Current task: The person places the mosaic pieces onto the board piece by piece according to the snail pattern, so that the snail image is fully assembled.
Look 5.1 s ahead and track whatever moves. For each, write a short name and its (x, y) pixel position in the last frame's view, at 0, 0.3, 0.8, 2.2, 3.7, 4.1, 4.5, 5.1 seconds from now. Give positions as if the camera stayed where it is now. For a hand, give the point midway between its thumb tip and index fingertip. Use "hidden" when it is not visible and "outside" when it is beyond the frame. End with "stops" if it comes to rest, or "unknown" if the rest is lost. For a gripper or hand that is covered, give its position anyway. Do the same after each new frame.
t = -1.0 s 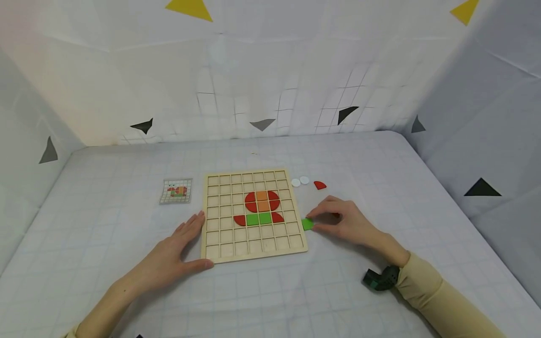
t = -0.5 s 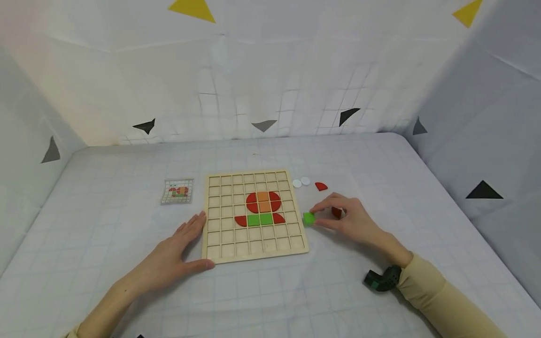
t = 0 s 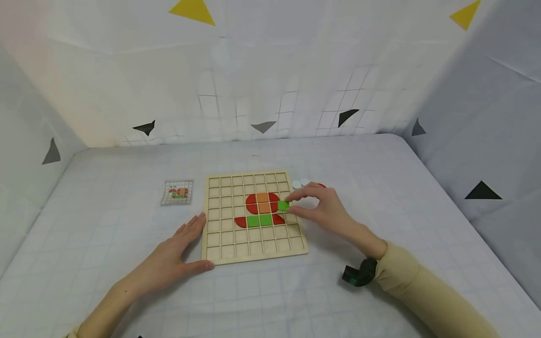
green square tile: (283, 206) (264, 203) (240, 203) (239, 211) stops
right hand: (294, 207) (273, 205) (249, 203) (246, 210) (247, 211) (278, 193) (317, 185) (327, 188)

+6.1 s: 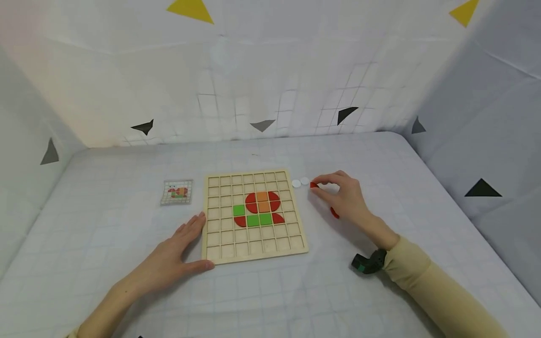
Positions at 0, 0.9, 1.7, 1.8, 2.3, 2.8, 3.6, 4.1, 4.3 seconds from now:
red quarter-circle tile: (314, 185) (253, 193) (238, 198) stops
right hand: (319, 186) (257, 195) (240, 199) (240, 199) (242, 200) (243, 199) (243, 198) (268, 194) (288, 195)

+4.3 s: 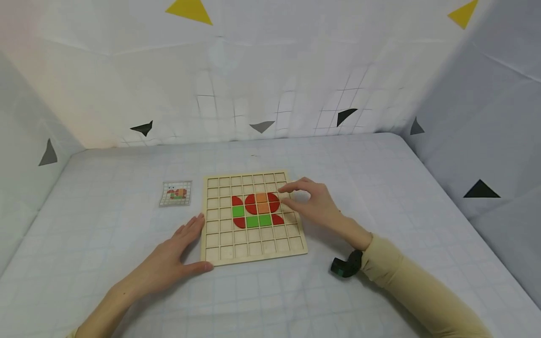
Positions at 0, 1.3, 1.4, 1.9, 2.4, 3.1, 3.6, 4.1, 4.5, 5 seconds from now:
red quarter-circle tile: (334, 213) (329, 214) (327, 214) (319, 214) (318, 214) (316, 209) (273, 201) (232, 199) (225, 201) (225, 201)
right hand: (287, 196) (333, 208) (332, 209) (328, 212) (329, 212) (326, 208) (282, 200) (241, 198) (232, 200) (232, 200)

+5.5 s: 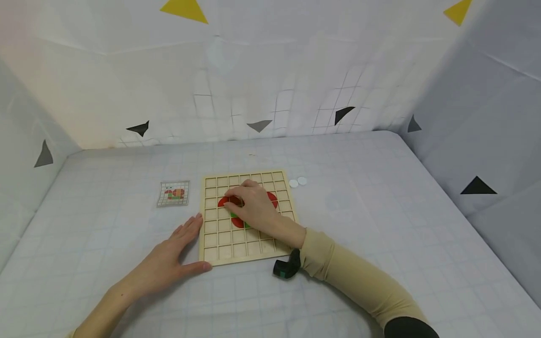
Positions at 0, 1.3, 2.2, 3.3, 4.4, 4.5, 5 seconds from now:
round white eye tile: (302, 180) (302, 180) (307, 186) (306, 185) (264, 179) (256, 179) (233, 180)
right hand: (231, 200) (309, 182) (314, 183) (311, 185) (270, 180) (262, 180) (239, 179)

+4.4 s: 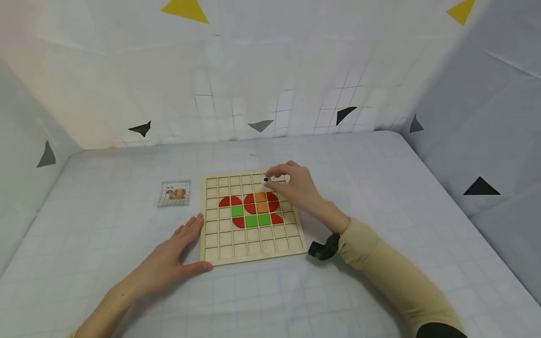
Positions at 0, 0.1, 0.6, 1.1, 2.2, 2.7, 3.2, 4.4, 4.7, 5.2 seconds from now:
round white eye tile: (265, 179) (257, 179) (234, 180) (234, 188) stops
right hand: (271, 180) (263, 180) (240, 179) (239, 189) (239, 190) (248, 181) (294, 180) (304, 181) stops

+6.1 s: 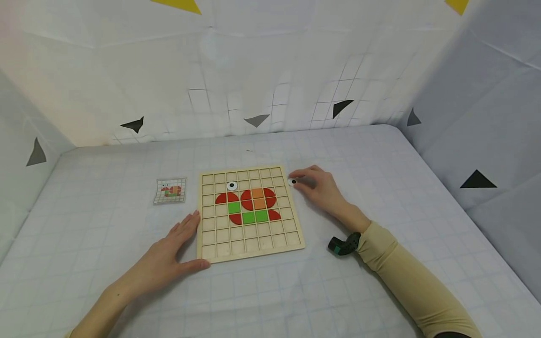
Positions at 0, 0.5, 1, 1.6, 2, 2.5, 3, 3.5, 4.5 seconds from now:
round white eye tile: (293, 181) (293, 181) (292, 181) (254, 179) (224, 183) (220, 187) stops
right hand: (298, 181) (298, 181) (299, 181) (260, 179) (229, 183) (224, 187) (239, 186) (320, 191) (341, 187)

